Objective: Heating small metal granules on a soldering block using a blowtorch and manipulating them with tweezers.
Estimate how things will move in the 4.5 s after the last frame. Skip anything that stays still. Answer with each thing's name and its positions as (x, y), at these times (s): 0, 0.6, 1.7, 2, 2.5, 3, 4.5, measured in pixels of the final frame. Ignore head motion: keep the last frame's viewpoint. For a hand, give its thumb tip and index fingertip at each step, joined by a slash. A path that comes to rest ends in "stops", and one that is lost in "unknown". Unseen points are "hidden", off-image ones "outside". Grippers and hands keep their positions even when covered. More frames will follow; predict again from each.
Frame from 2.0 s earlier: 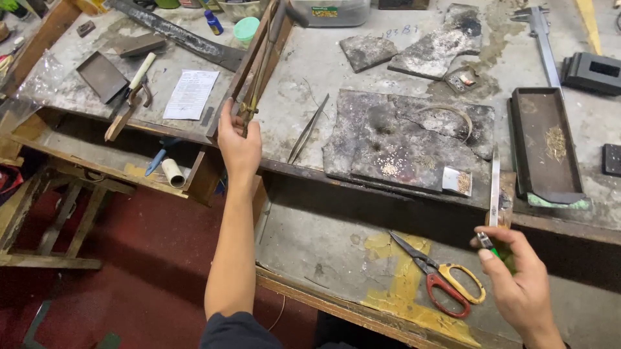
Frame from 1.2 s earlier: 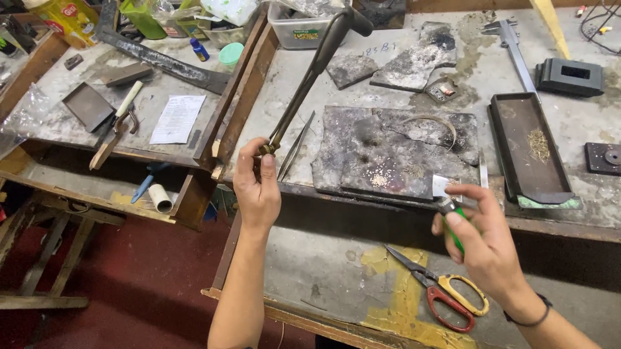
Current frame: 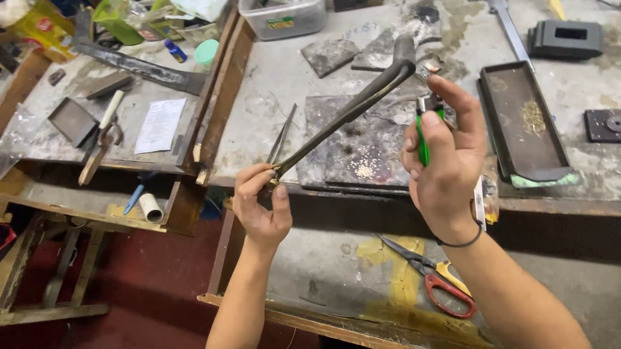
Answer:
brass gas blowtorch: (340, 120) (332, 126) (292, 106) (297, 100) (314, 130) (313, 147) (303, 142)
green lighter: (427, 128) (409, 167) (483, 278) (524, 261) (547, 246) (559, 248) (562, 240)
left hand: (278, 188)/(271, 175) (266, 181)/(265, 170) (241, 167)/(237, 158) (239, 154)/(242, 149) (271, 169)/(259, 160) (269, 172)/(254, 164) (257, 170)/(243, 165)
right hand: (428, 116)/(431, 86) (393, 166)/(400, 137) (471, 286)/(466, 271) (509, 268)/(506, 252) (533, 250)/(535, 238) (541, 255)/(568, 246) (611, 232)/(595, 236)

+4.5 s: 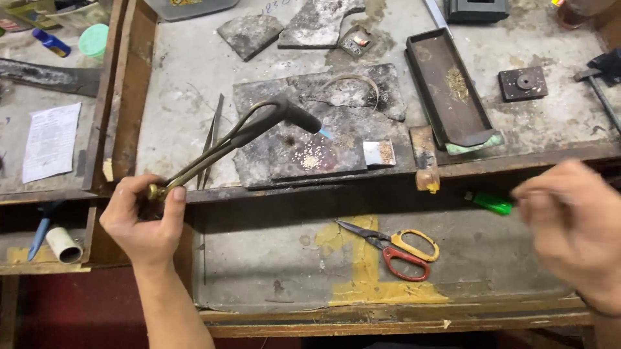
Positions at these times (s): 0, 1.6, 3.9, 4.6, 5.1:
brass gas blowtorch: (230, 142) (193, 122) (205, 127) (231, 169) (226, 166)
green lighter: (490, 203) (620, 96) hidden hidden hidden
long steel tweezers: hidden (557, 120) (488, 168) (461, 169) (427, 122)
left hand: (179, 186)/(161, 181) (151, 182)/(134, 180) (135, 190)/(138, 183) (150, 204)/(154, 198) (146, 203)/(150, 196)
right hand: (528, 189)/(515, 194) outside/(620, 89) (530, 185)/(515, 167) (447, 163)/(450, 156) (395, 123)/(395, 119)

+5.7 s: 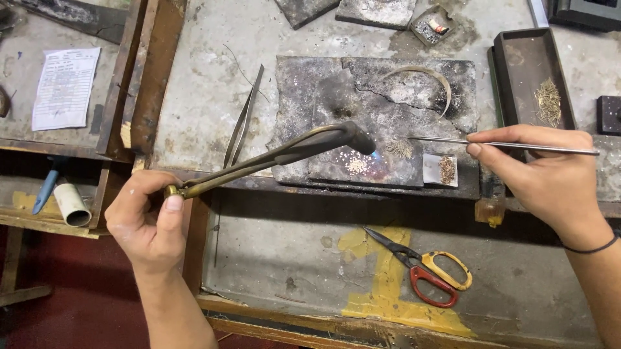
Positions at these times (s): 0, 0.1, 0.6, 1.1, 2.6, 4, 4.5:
brass gas blowtorch: (269, 160) (271, 160) (287, 163) (298, 166) (302, 162) (305, 161) (288, 158)
long steel tweezers: (505, 144) (504, 148) (472, 219) (470, 220) (459, 214) (458, 213) (525, 234)
left hand: (174, 195)/(178, 185) (177, 194)/(181, 186) (196, 192)/(198, 183) (210, 192)/(209, 185) (214, 189)/(211, 182) (218, 190)/(215, 183) (198, 192)/(196, 180)
right hand: (472, 142)/(475, 141) (472, 145)/(475, 142) (451, 211)/(457, 211) (448, 209)/(456, 211) (440, 204)/(446, 204) (439, 203)/(447, 203) (493, 210)/(496, 220)

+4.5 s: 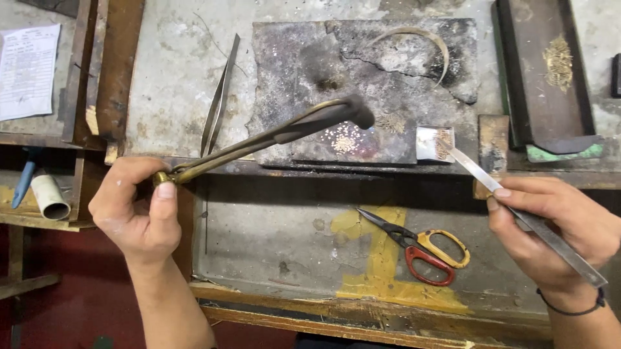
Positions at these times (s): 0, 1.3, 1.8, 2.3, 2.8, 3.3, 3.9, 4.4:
brass gas blowtorch: (266, 141) (279, 141) (282, 144) (285, 145) (283, 143) (287, 143) (279, 139) (282, 139)
long steel tweezers: (526, 215) (468, 203) (454, 196) stops
left hand: (165, 183)/(165, 170) (180, 180)/(180, 171) (184, 179)/(183, 170) (186, 179)/(185, 170) (184, 179)/(183, 170) (189, 179)/(189, 172) (180, 181)/(180, 171) (181, 182)/(181, 170)
right hand: (491, 190)/(495, 201) (443, 188)/(451, 187) (435, 182)/(440, 183) stops

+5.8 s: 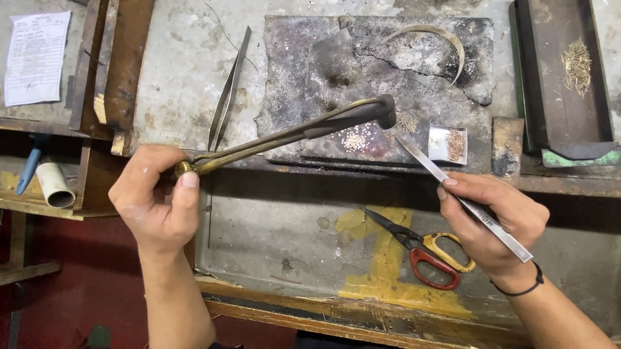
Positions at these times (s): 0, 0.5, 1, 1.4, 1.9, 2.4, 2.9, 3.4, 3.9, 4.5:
brass gas blowtorch: (290, 135) (259, 118) (224, 99) (230, 104) (235, 108) (226, 151) (241, 99) (260, 121) stops
long steel tweezers: (463, 198) (463, 197) (519, 208) (528, 216) (554, 216) (544, 244) (545, 210) (546, 193) (505, 130) (487, 99)
left hand: (188, 171)/(188, 162) (151, 175)/(156, 164) (130, 174)/(132, 159) (136, 172)/(138, 157) (136, 168)/(143, 154) (130, 206)/(137, 193) (140, 168)/(150, 157) (153, 170)/(160, 164) (159, 155)/(167, 153) (158, 158)/(166, 153)
right hand: (443, 185)/(449, 182) (444, 185)/(449, 183) (494, 191)/(497, 188) (500, 198)/(503, 198) (527, 197)/(545, 189) (518, 236)/(528, 213) (510, 187)/(520, 180) (526, 180)/(539, 175) (469, 133)/(474, 121) (448, 112)/(451, 99)

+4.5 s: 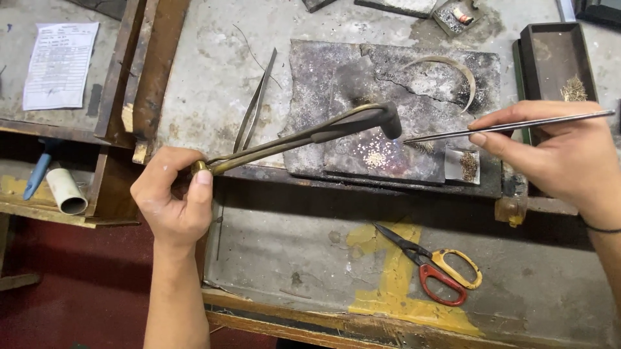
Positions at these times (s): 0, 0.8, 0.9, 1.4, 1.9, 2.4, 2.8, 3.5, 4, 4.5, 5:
brass gas blowtorch: (301, 138) (302, 138) (305, 138) (304, 126) (317, 127) (320, 130) (323, 129) (323, 129) (325, 129) (310, 119) (309, 123)
long steel tweezers: (510, 127) (513, 187) (513, 186) (497, 200) (464, 196) (466, 196) (465, 195) (460, 193) (460, 193) (467, 196) (560, 204)
left hand: (201, 170)/(205, 165) (201, 173)/(204, 165) (203, 174)/(206, 166) (207, 168)/(210, 161) (226, 164)/(227, 158) (232, 164)/(230, 156) (233, 165)/(232, 158) (232, 166)/(232, 157) (234, 166)/(234, 157) (217, 166)/(218, 158) (215, 169)/(214, 159)
right hand: (474, 137)/(476, 126) (484, 184)/(488, 178) (484, 183)/(488, 177) (477, 189)/(484, 183) (447, 186)/(452, 185) (450, 182)/(454, 184) (451, 182)/(455, 183) (445, 181)/(450, 180) (446, 181)/(450, 180) (452, 184)/(457, 184) (544, 194)/(548, 190)

